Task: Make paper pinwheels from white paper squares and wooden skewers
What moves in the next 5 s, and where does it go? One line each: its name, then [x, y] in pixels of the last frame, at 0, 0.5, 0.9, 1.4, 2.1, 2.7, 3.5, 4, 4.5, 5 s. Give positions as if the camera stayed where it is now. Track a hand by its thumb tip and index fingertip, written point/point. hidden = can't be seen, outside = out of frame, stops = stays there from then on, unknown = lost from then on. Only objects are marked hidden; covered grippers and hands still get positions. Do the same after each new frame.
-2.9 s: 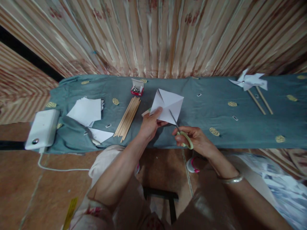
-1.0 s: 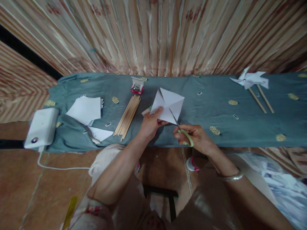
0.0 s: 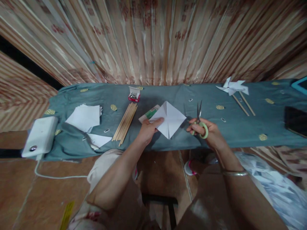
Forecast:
white paper square with diagonal slits: [168, 119] [175, 130] [177, 120] [170, 118] [161, 109] [163, 111] stops
green-handled scissors: [199, 121] [195, 123] [198, 121] [187, 123] [174, 138] stops
left hand: [165, 119]/[163, 118] [174, 127]/[171, 128] [174, 126]/[174, 127] [173, 126]/[169, 126] [162, 116]/[159, 115] [165, 117]/[161, 115] stops
right hand: [190, 126]/[190, 124] [185, 131]/[187, 126] [186, 125]/[190, 122] [176, 128]/[180, 124] [169, 143]/[169, 146] [166, 141]/[168, 145] stops

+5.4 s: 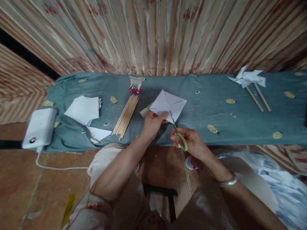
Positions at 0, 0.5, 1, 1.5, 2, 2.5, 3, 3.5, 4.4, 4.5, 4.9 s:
white paper square with diagonal slits: [168, 105] [170, 106] [170, 106] [170, 107] [170, 106] [169, 106] [168, 107] [169, 106] [173, 114] [174, 115] [175, 121]
green-handled scissors: [177, 132] [177, 131] [177, 131] [177, 131] [177, 131] [177, 131] [177, 131] [177, 133] [206, 129] [205, 127] [205, 118]
left hand: [170, 113]/[166, 110] [171, 114]/[167, 112] [172, 114]/[168, 112] [172, 114]/[168, 113] [171, 114]/[168, 111] [171, 114]/[168, 111] [171, 114]/[168, 110] [171, 113]/[167, 110] [173, 121]/[170, 120] [172, 122]/[170, 121] [170, 123]/[168, 112]
right hand: [169, 139]/[172, 140] [169, 138]/[172, 138] [169, 138]/[173, 138] [169, 137]/[172, 138] [169, 137]/[172, 139] [169, 137]/[172, 138] [169, 138]/[171, 139] [168, 139]/[171, 140] [198, 132]/[203, 127] [200, 129]/[206, 125] [204, 121]/[211, 118]

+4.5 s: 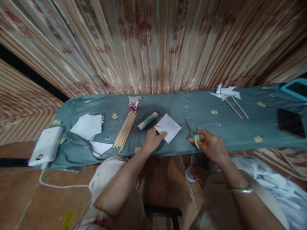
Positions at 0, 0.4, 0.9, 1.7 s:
white paper square with diagonal slits: [168, 127] [170, 132] stops
green-handled scissors: [196, 136] [196, 128] [193, 123] [190, 124]
left hand: [166, 133]/[165, 132] [165, 134]/[162, 125] [152, 131]/[151, 124] [144, 128]/[144, 122]
right hand: [192, 138]/[197, 134] [195, 131]/[201, 127] [190, 126]/[197, 125] [189, 127]/[193, 126]

